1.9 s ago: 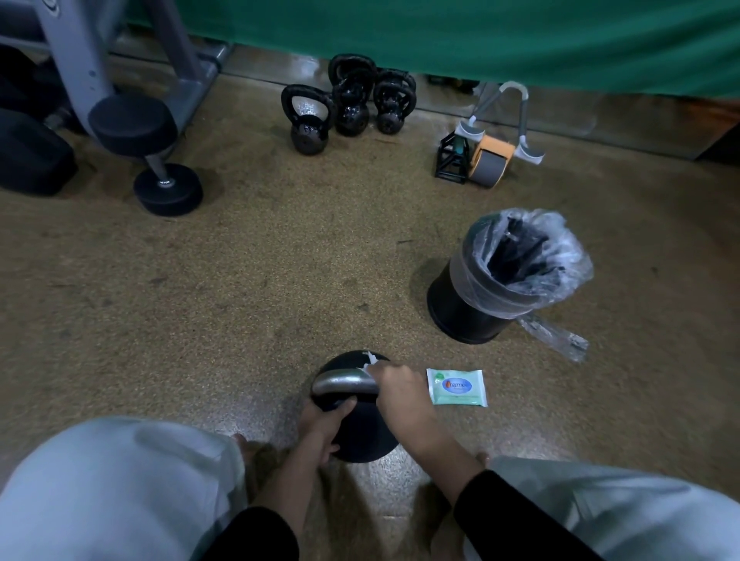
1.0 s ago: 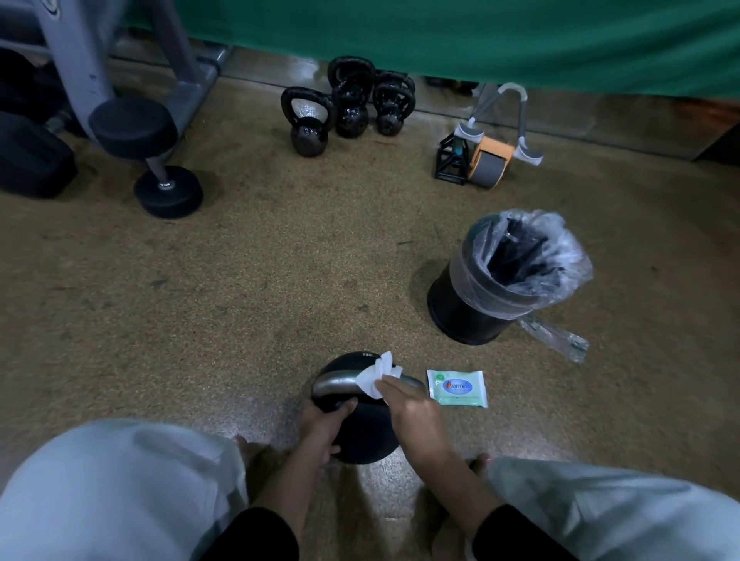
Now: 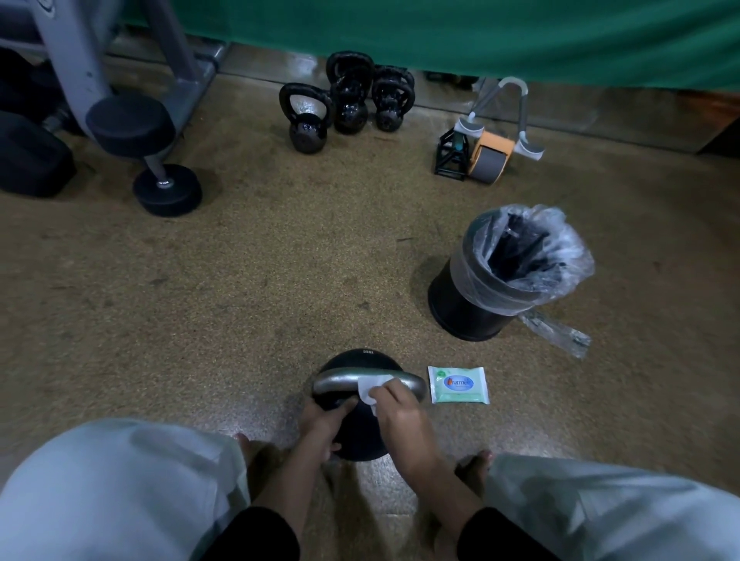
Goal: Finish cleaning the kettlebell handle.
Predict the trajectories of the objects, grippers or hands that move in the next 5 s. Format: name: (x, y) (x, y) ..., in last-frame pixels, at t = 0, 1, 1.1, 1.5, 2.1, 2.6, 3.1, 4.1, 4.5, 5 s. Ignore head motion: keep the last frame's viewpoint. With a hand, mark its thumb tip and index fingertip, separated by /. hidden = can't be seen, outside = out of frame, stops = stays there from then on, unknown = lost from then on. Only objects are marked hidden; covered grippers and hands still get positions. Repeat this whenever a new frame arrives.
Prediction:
white wet wipe: (370, 387) (380, 364) (365, 364) (374, 367) (358, 367) (361, 365) (369, 367) (366, 388) (360, 397) (371, 367)
right hand: (378, 409)/(370, 400) (382, 361)/(375, 365) (366, 363)/(363, 370) (381, 365)/(370, 369) (372, 369)/(358, 371) (379, 374)/(363, 367) (389, 385)/(369, 376) (382, 407)/(373, 413) (376, 411)/(370, 410) (378, 387)/(368, 380)

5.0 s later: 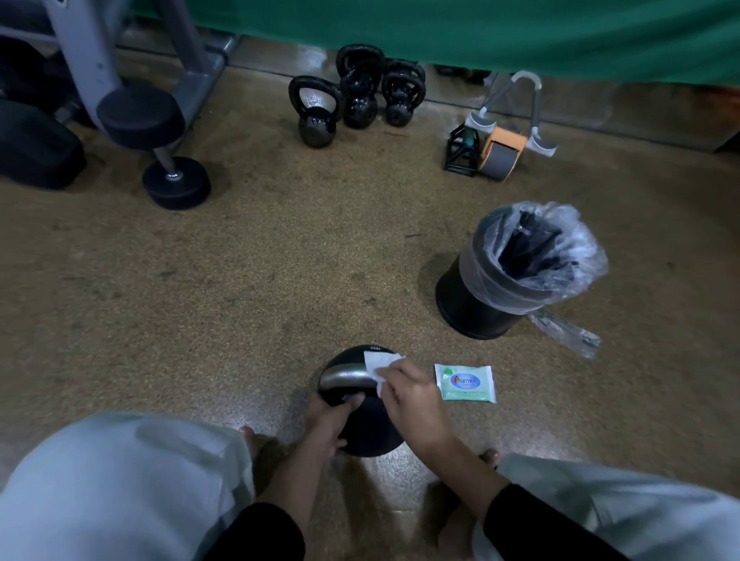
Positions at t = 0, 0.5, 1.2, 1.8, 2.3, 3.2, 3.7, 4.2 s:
white wet wipe: (379, 364) (370, 359) (358, 362) (363, 362) (373, 362) (371, 364) (363, 381) (367, 366)
right hand: (385, 385)/(376, 377) (380, 353)/(373, 356) (370, 359)/(365, 358) (379, 361)/(364, 358) (394, 382)/(376, 374) (385, 405)/(365, 389) (384, 410)/(361, 400) (390, 396)/(367, 386)

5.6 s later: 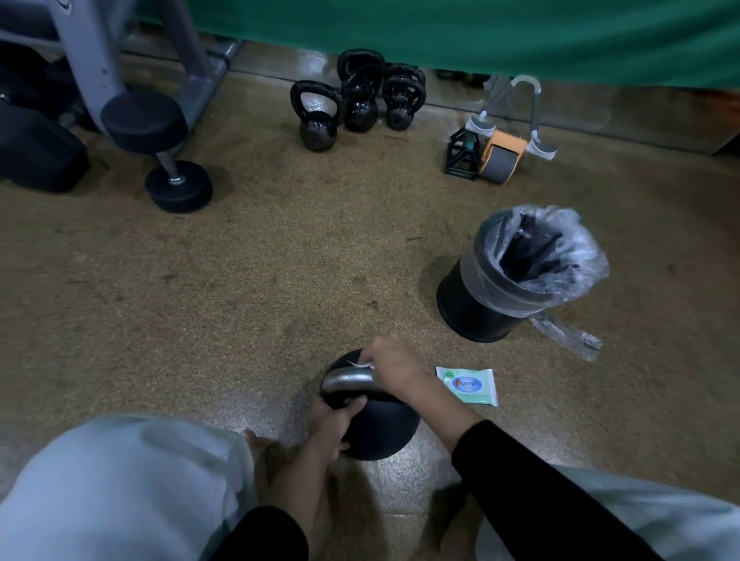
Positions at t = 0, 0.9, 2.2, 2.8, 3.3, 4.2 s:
right hand: (367, 362)/(362, 361) (377, 358)/(366, 360) (379, 398)/(358, 390) (385, 404)/(359, 393) (382, 413)/(357, 400) (393, 408)/(369, 390)

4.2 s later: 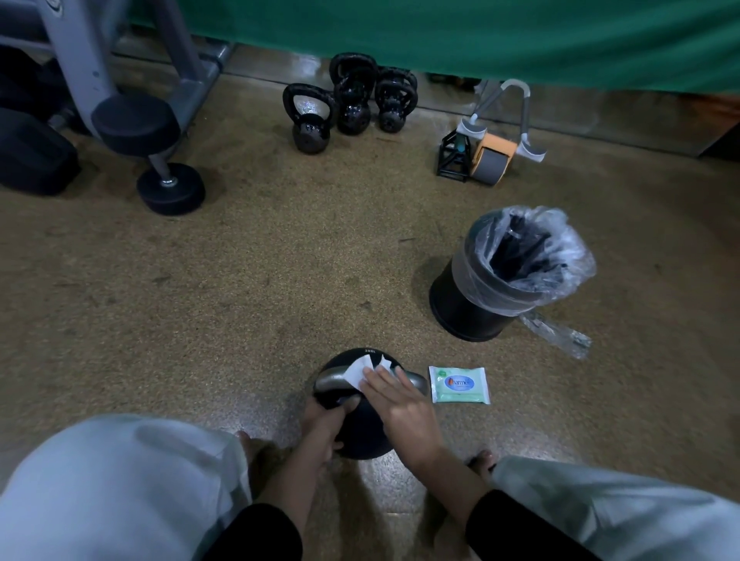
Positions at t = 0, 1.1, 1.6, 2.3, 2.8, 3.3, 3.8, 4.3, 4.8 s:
right hand: (386, 406)/(362, 389) (380, 374)/(365, 365) (371, 355)/(364, 353) (363, 357)/(354, 357) (374, 361)/(364, 358) (368, 396)/(351, 384) (375, 404)/(355, 395) (372, 409)/(346, 402) (380, 409)/(356, 398)

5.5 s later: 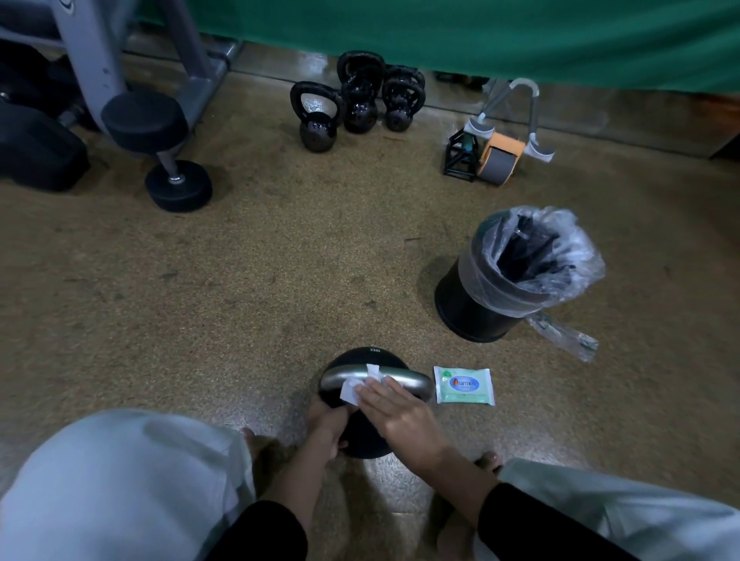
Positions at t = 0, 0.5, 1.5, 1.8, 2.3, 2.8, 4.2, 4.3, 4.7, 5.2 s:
white wet wipe: (357, 385) (367, 362) hidden hidden (346, 365) (357, 372) (355, 364) (358, 365) (360, 367) (368, 363)
right hand: (374, 416)/(355, 408) (386, 400)/(366, 384) (366, 358)/(355, 355) (372, 358)/(362, 356) (356, 378)/(347, 374) (374, 413)/(355, 408) (365, 377)/(358, 372) (374, 374)/(365, 370) (370, 369)/(357, 362) (369, 357)/(358, 361)

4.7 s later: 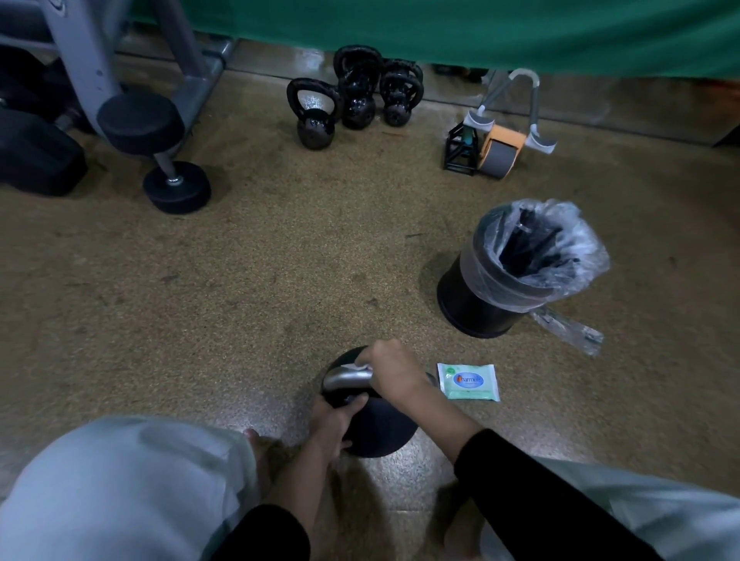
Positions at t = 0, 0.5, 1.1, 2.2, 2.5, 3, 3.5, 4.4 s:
right hand: (372, 368)/(359, 361) (370, 357)/(360, 361) (365, 362)/(355, 359) (371, 397)/(352, 398) (363, 404)/(346, 403) (370, 410)/(350, 406) (390, 393)/(361, 374) (348, 356)/(346, 360)

